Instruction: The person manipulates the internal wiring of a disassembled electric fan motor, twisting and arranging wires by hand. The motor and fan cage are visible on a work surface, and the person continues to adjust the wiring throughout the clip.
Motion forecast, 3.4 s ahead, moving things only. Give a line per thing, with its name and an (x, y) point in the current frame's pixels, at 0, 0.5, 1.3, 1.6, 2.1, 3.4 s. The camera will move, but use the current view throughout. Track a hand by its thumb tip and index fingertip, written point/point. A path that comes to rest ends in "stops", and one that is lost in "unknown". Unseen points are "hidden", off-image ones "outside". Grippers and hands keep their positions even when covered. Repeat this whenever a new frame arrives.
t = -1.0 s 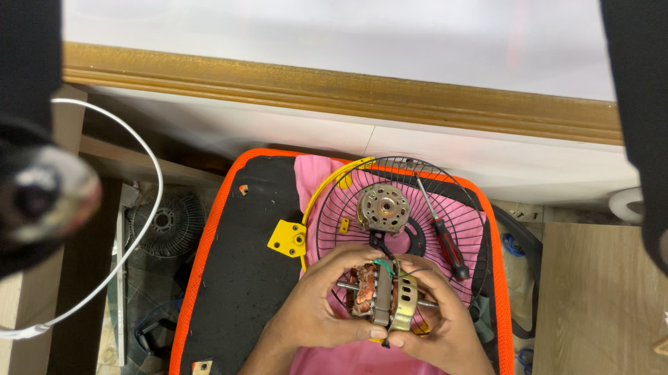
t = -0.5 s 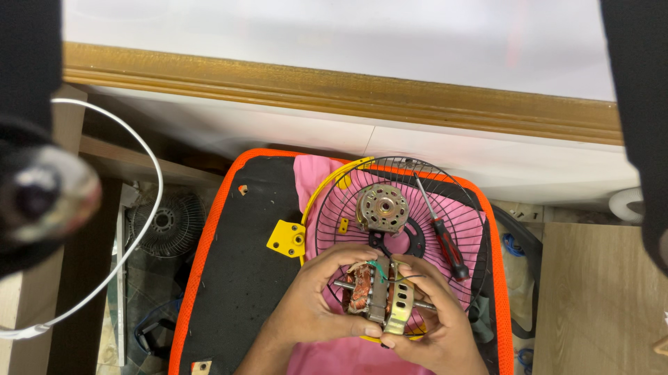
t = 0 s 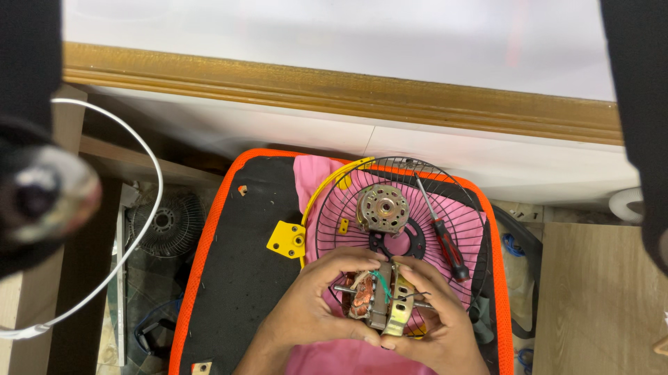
left hand: (375, 346)/(377, 267) (371, 357)/(376, 273) (375, 356)/(366, 276) (378, 357)/(373, 272) (382, 354)/(370, 276) (382, 349)/(367, 278)
right hand: (385, 346)/(401, 270) (386, 362)/(396, 274) (390, 350)/(405, 275) (390, 351)/(403, 275) (395, 350)/(409, 274) (398, 346)/(414, 274)

